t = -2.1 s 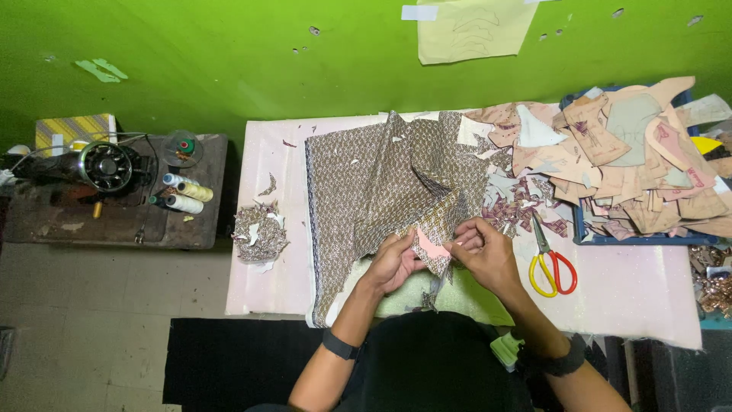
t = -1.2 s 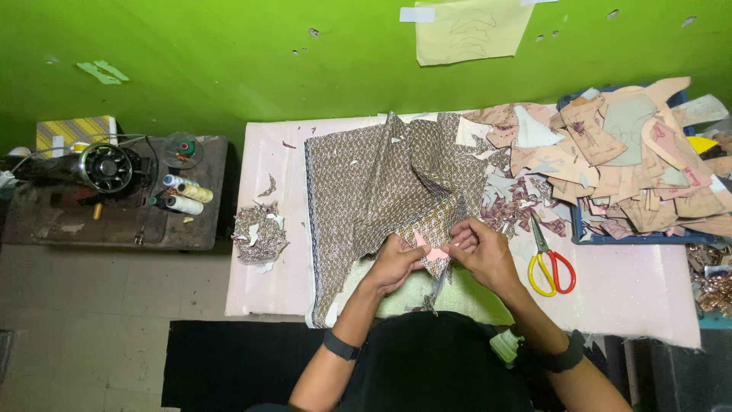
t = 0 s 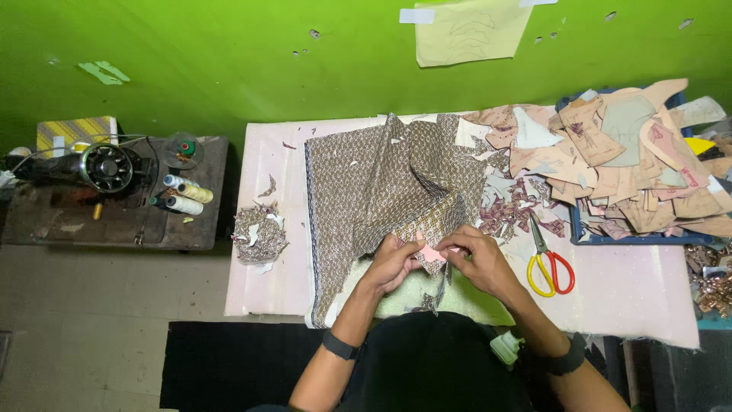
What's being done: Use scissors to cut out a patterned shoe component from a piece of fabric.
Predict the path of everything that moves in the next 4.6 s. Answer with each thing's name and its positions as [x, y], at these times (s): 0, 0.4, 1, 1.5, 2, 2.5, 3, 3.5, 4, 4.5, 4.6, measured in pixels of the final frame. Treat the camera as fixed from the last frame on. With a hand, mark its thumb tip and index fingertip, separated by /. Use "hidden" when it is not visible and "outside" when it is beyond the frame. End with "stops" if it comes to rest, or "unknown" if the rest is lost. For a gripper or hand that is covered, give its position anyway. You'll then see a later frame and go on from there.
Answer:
scissors with red and yellow handles: [544, 253] [544, 253] [544, 253] [544, 253] [544, 253] [544, 253] [538, 261] [547, 269] [523, 302] [496, 304] [500, 315]
brown patterned fabric: [390, 201] [390, 203] [391, 202] [390, 202] [395, 202] [409, 187] [425, 194] [427, 191] [413, 201] [400, 207] [399, 210]
small pink paper template: [429, 252] [427, 250] [428, 250] [427, 251] [429, 233] [433, 238] [445, 242] [448, 235] [443, 226] [431, 226] [421, 225]
left hand: [420, 241]/[420, 242] [411, 231]/[427, 235] [429, 251]/[430, 243] [425, 252]/[422, 246] [425, 231]/[412, 227] [432, 236]/[415, 230] [445, 241]/[437, 237] [448, 236]/[446, 231] [444, 229]/[446, 221] [432, 231]/[432, 222] [422, 229]/[422, 222]
right hand: [443, 255]/[440, 248] [446, 252]/[441, 246] [446, 249]/[449, 235] [452, 240]/[455, 232] [489, 249]/[489, 245] [546, 277]/[559, 269] [532, 286]/[552, 277] [527, 294]/[534, 295] [539, 289]/[502, 325] [518, 286]/[477, 325] [527, 293]/[483, 333]

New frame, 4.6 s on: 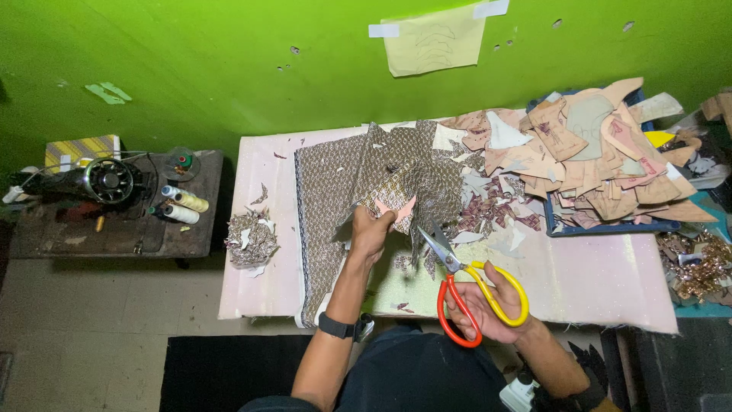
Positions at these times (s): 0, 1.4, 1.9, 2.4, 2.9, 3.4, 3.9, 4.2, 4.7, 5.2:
scissors with red and yellow handles: [463, 278] [418, 282] [416, 282] [420, 281] [438, 275] [459, 276] [424, 224] stops
brown patterned fabric: [375, 199] [361, 209] [358, 208] [358, 207] [356, 205] [355, 210] [346, 210] stops
small pink paper template: [396, 212] [391, 244] [391, 241] [387, 240] [383, 239] [380, 246] stops
left hand: [397, 215]/[397, 209] [391, 244]/[387, 240] [391, 241]/[389, 231] [385, 240]/[383, 241] [380, 240]/[372, 239] [376, 245]/[369, 239] [379, 252]/[374, 242] [379, 250]/[377, 239] [380, 252]/[374, 245] [378, 252]/[374, 238]
right hand: [489, 260]/[452, 300] [427, 284]/[409, 299] [423, 280]/[410, 300] [425, 276]/[418, 302] [448, 273]/[449, 300] [471, 279]/[461, 296] [400, 255]/[412, 246] [399, 249]/[411, 238] [396, 246]/[410, 234] [394, 248]/[406, 239]

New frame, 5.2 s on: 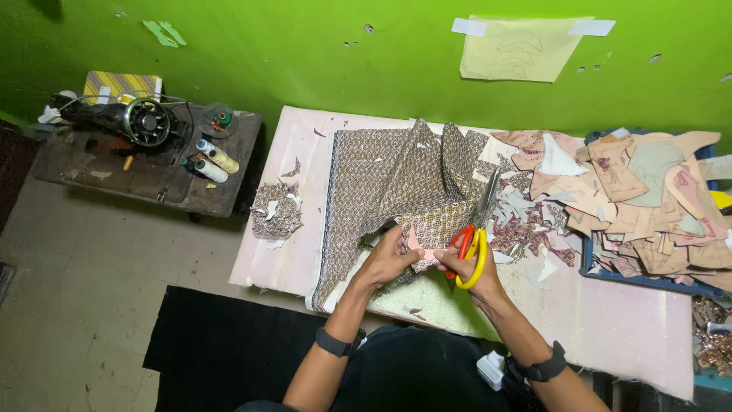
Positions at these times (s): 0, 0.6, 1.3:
scissors with red and yellow handles: [476, 232] [489, 287] [471, 276]
small pink paper template: [423, 251] [407, 241] [403, 234]
left hand: [422, 253]/[420, 237] [404, 243]/[402, 227] [403, 238]/[404, 212]
right hand: [439, 252]/[452, 245] [499, 287]/[486, 305] [494, 279]/[470, 300]

